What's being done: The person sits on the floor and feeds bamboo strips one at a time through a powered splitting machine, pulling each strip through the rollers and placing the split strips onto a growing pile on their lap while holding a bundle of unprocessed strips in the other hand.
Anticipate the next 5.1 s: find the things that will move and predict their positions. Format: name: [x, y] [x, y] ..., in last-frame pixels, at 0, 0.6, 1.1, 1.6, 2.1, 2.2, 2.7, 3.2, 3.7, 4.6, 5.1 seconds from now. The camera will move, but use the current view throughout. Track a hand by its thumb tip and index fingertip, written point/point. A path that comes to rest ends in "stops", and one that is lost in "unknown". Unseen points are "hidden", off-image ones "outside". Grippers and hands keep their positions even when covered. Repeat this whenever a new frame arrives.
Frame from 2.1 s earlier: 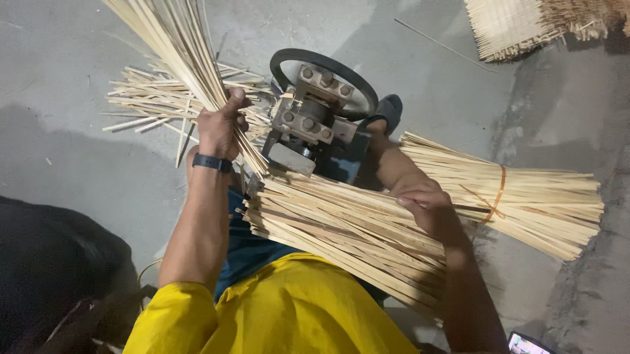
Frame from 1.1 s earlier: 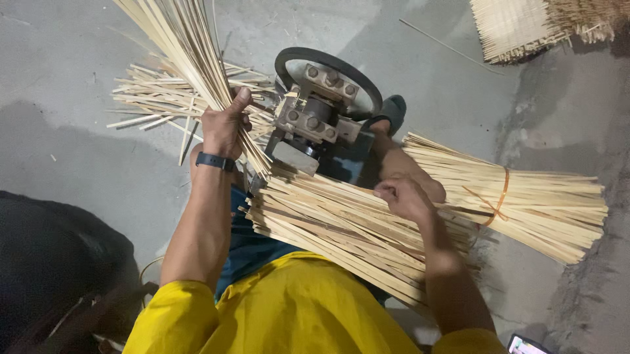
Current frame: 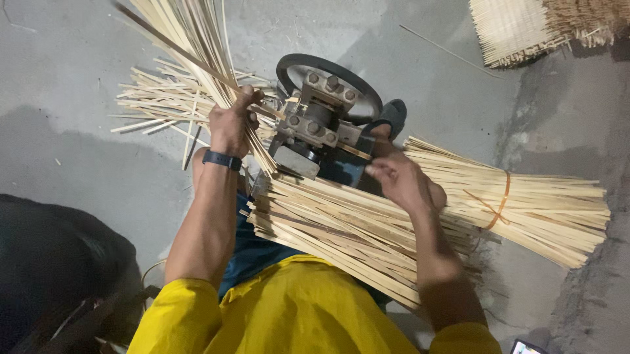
fanned bundle of split bamboo strips: [209, 64] [203, 54] [146, 32] [213, 57] [197, 67] [196, 67] [209, 62] [185, 63] [162, 47] [180, 67] [200, 64]
single bamboo strip: hidden [373, 196] [425, 189] [269, 107] hidden hidden hidden hidden hidden hidden hidden
single bamboo strip: hidden hidden hidden hidden hidden [382, 196] [404, 176] [193, 48] [241, 66] hidden hidden
single bamboo strip: hidden hidden hidden hidden hidden hidden hidden hidden hidden [433, 192] [269, 106]
left hand: [250, 85]/[254, 92] [241, 71]/[243, 78] [178, 24]/[185, 37] [255, 80]/[254, 83] [240, 88]/[238, 93] [236, 86]/[235, 90] [257, 89]/[248, 89] [216, 65]/[222, 71] [199, 28]/[213, 44] [236, 90]/[229, 94] [240, 84]/[240, 92]
right hand: [371, 173]/[374, 167] [388, 206]/[383, 203] [388, 173]/[389, 163] [377, 170]/[377, 166] [379, 200]/[377, 196] [390, 199]/[389, 196] [397, 175]/[396, 172] [374, 164]/[378, 160] [336, 141]/[341, 113] [456, 198]/[450, 196] [383, 181]/[385, 177]

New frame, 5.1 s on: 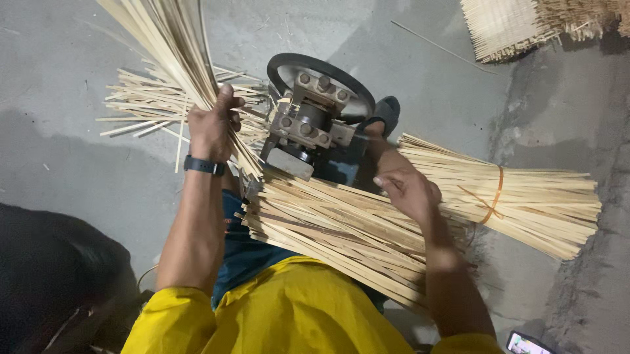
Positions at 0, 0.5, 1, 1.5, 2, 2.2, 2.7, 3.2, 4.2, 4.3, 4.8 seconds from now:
fanned bundle of split bamboo strips: [189, 64] [449, 91] [501, 80] [441, 72] stops
few bamboo strip scraps: hidden hidden hidden hidden hidden hidden hidden hidden [228, 133] [209, 120] [187, 102]
left hand: [231, 85]/[230, 93] [384, 193]/[373, 152] [299, 222]/[295, 200] [257, 178]/[243, 163] [267, 181]/[258, 163] [261, 147]/[264, 154] [267, 141]/[269, 163] [242, 83]/[263, 100] [231, 94]/[230, 98] [211, 90]/[215, 89] [256, 188]/[248, 193]
right hand: [378, 179]/[380, 175] [378, 160]/[385, 135] [501, 69]/[548, 54] [347, 200]/[348, 199] [349, 205]/[358, 214] [362, 167]/[362, 175] [342, 154]/[336, 147] [344, 165]/[336, 160] [356, 153]/[349, 158] [355, 154]/[347, 160] [355, 156]/[349, 164]

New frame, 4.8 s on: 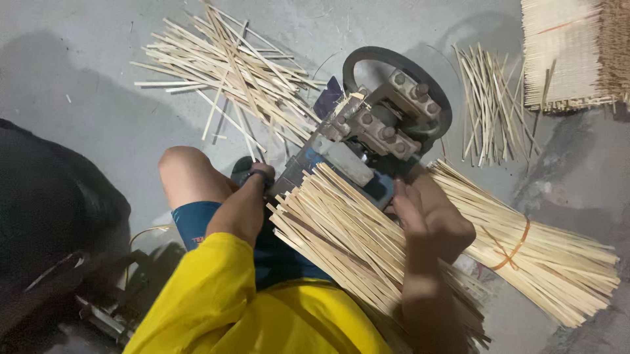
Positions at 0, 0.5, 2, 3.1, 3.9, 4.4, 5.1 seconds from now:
single bamboo strip: hidden hidden [327, 97] [535, 182] [447, 208] hidden hidden
single bamboo strip: hidden hidden hidden hidden hidden [391, 213] [458, 220]
left hand: [282, 176]/[273, 180] [235, 99]/[235, 108] [322, 59]/[329, 58] [376, 217]/[379, 214] [301, 93]/[300, 100] [298, 64]/[305, 80] [301, 72]/[307, 81]
right hand: [397, 172]/[385, 177] [390, 197]/[391, 200] [426, 190]/[427, 183] [540, 180]/[526, 177] [433, 193]/[431, 199] [391, 213]/[393, 206] [452, 219]/[453, 213]

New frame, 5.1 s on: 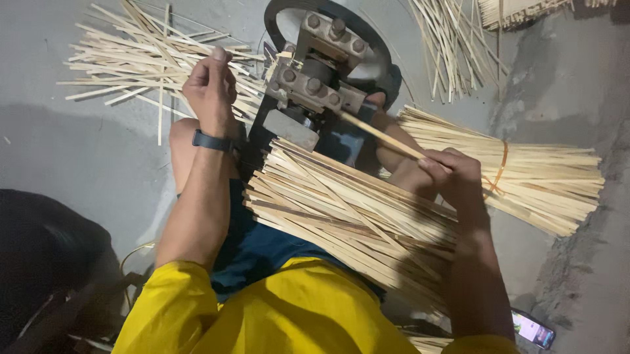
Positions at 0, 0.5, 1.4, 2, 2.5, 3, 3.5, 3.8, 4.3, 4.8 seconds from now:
single bamboo strip: [428, 160] [265, 71] [364, 72] [432, 106] [381, 133] hidden hidden hidden hidden hidden
single bamboo strip: hidden hidden hidden hidden hidden [370, 176] [389, 183] [429, 160] [266, 73] [189, 14]
left hand: [216, 43]/[230, 52] [237, 34]/[249, 45] [363, 93]/[373, 82] [350, 149]/[355, 142] [216, 51]/[221, 60] [218, 49]/[225, 58] [216, 48]/[223, 56] [216, 50]/[224, 58] [237, 38]/[242, 43] outside
right hand: [422, 161]/[422, 154] [379, 135]/[377, 123] [423, 128]/[431, 100] [461, 124]/[451, 138] [398, 139]/[398, 138] [370, 177]/[370, 177] [391, 184]/[395, 185] [433, 157]/[432, 161] [378, 132]/[377, 128] [395, 119]/[394, 107]

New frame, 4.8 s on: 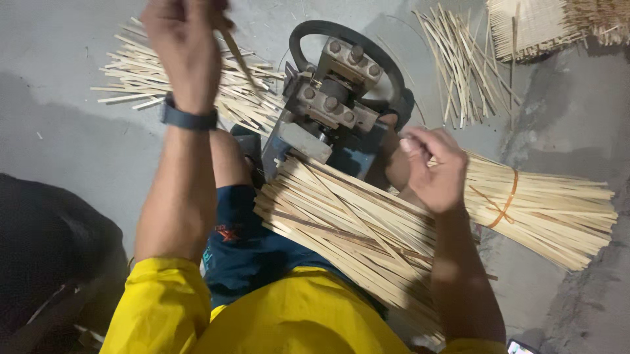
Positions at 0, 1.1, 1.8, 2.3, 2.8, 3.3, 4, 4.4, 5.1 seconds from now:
small bunch of split bamboo strips: hidden hidden hidden [218, 64] [229, 63] [197, 60] [241, 74] [216, 58] [222, 73]
single bamboo strip: [224, 34] [372, 141] [220, 46] hidden hidden hidden hidden hidden hidden
single bamboo strip: hidden hidden [382, 187] [428, 173] [245, 56] hidden hidden hidden hidden
single bamboo strip: hidden hidden hidden hidden hidden [426, 192] [285, 88] hidden hidden
single bamboo strip: hidden hidden hidden hidden hidden hidden hidden [376, 193] [444, 187]
left hand: outside [265, 65]/[258, 63] [230, 31]/[241, 39] [246, 58]/[250, 64] [254, 50]/[262, 55] [190, 36]/[207, 38] [263, 60]/[270, 65] [226, 39]/[238, 42] [233, 49]/[254, 62]
right hand: [406, 140]/[406, 128] [399, 158]/[398, 156] [389, 193]/[389, 190] [413, 168]/[416, 156] [384, 167]/[391, 155] [413, 186]/[410, 184] [396, 162]/[396, 157] [378, 196]/[377, 193] [426, 174]/[427, 172]

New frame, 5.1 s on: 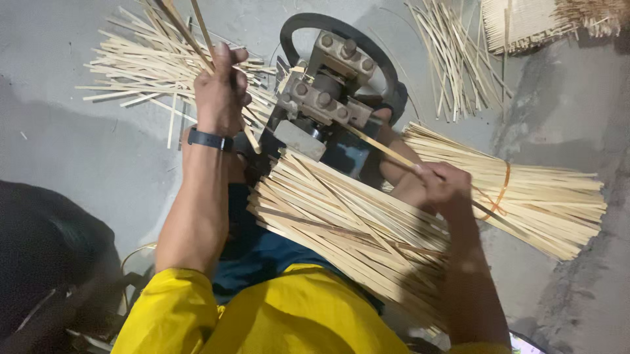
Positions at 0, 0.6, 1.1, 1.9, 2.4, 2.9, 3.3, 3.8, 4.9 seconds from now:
small bunch of split bamboo strips: [212, 69] [213, 66] [204, 49] [172, 71] [191, 78] [198, 77] [218, 73] [223, 62] [224, 74]
single bamboo strip: [438, 181] [248, 64] [237, 76] hidden hidden hidden hidden hidden hidden
single bamboo strip: hidden hidden hidden [433, 172] [371, 142] hidden hidden hidden hidden
single bamboo strip: hidden hidden hidden hidden hidden [432, 184] [397, 157] [243, 57] hidden
single bamboo strip: hidden hidden hidden hidden [345, 204] [345, 204] [345, 204] [350, 208] [280, 84]
left hand: [222, 44]/[244, 57] [236, 41]/[243, 50] [222, 25]/[238, 35] [168, 46]/[193, 47] [192, 57]/[216, 56] [202, 56]/[227, 60] [245, 57]/[247, 67] [240, 43]/[255, 49] [249, 54]/[256, 60]
right hand: [421, 168]/[421, 166] [391, 156]/[393, 158] [377, 150]/[375, 141] [439, 172]/[441, 179] [384, 172]/[386, 170] [428, 182]/[429, 180] [399, 156]/[400, 156] [353, 203]/[361, 198] [378, 144]/[379, 136]

